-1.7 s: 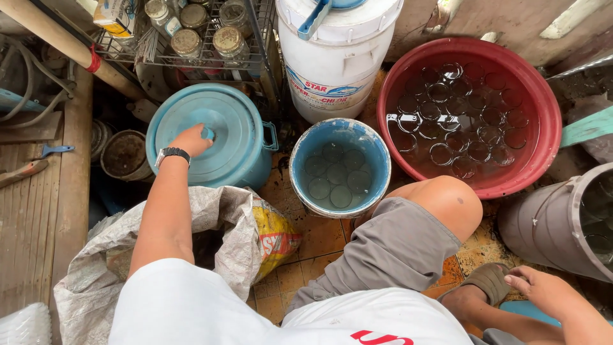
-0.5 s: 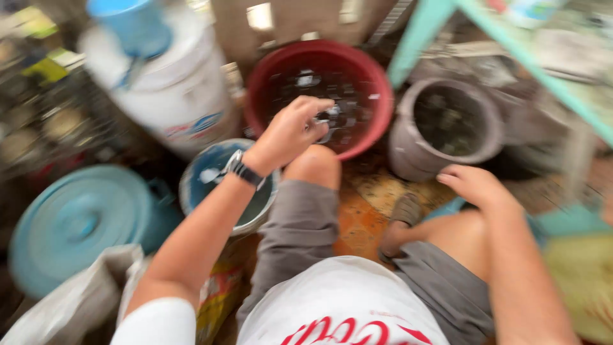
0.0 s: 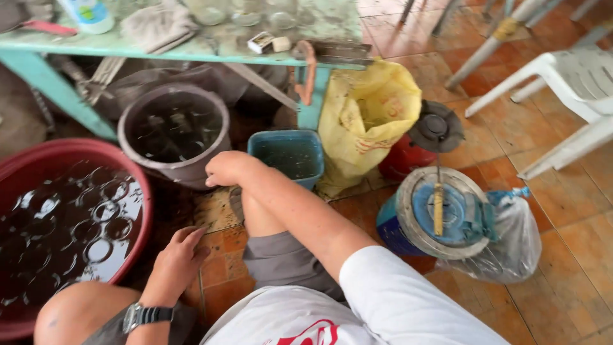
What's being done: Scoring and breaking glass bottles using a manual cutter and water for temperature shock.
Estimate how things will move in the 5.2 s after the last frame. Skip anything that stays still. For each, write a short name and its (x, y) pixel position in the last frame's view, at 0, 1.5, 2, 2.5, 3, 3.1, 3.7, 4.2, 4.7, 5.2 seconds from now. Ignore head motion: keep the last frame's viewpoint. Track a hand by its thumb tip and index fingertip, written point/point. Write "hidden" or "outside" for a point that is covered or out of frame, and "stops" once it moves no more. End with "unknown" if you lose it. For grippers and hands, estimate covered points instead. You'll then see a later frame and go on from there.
metal loop rod with wooden handle: (439, 192) (439, 192) (439, 192) (439, 192) (438, 195) (438, 191) (438, 187) (438, 189) (446, 183) (470, 102)
clear unlabeled glass bottle: (206, 8) (206, 8) (206, 8) (206, 8) (206, 8) (206, 8) (206, 8) (206, 8) (206, 8) outside
left hand: (208, 248)/(203, 228) (272, 185)/(271, 177) (279, 190)/(278, 189) (274, 174)/(275, 164) (300, 169)/(304, 160) (302, 176)/(307, 165) (300, 179)/(305, 168) (287, 160)/(290, 147) outside outside
right hand: (204, 182)/(215, 182) (344, 206)/(351, 208) (442, 180)/(431, 182) (484, 225)/(483, 225) (441, 203)/(454, 201) (440, 201)/(454, 199) (432, 200)/(449, 200) (431, 197)/(441, 209) (441, 199)/(449, 213) (452, 135)/(449, 142)

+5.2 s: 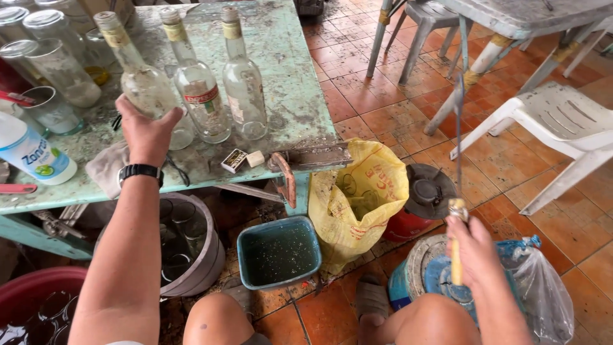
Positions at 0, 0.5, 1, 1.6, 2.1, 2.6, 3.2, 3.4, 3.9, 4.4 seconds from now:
metal loop rod with wooden handle: (459, 177) (393, 188) (415, 187) (407, 205) (368, 222) (354, 216) stops
clear unlabeled glass bottle: (146, 86) (245, 79) (354, 132) (348, 141) stops
left hand: (178, 109)/(138, 96) (253, 136)/(218, 77) (337, 156)/(337, 118) (330, 165)/(333, 123) (323, 164)/(324, 119) (318, 164)/(322, 120) (319, 160)/(323, 121) (322, 158)/(322, 119) (324, 164)/(326, 119) (324, 159)/(322, 124)
right hand: (450, 219)/(448, 224) (393, 225)/(386, 232) (408, 218)/(398, 224) (407, 238)/(392, 251) (374, 259)/(366, 276) (359, 253)/(356, 270) stops

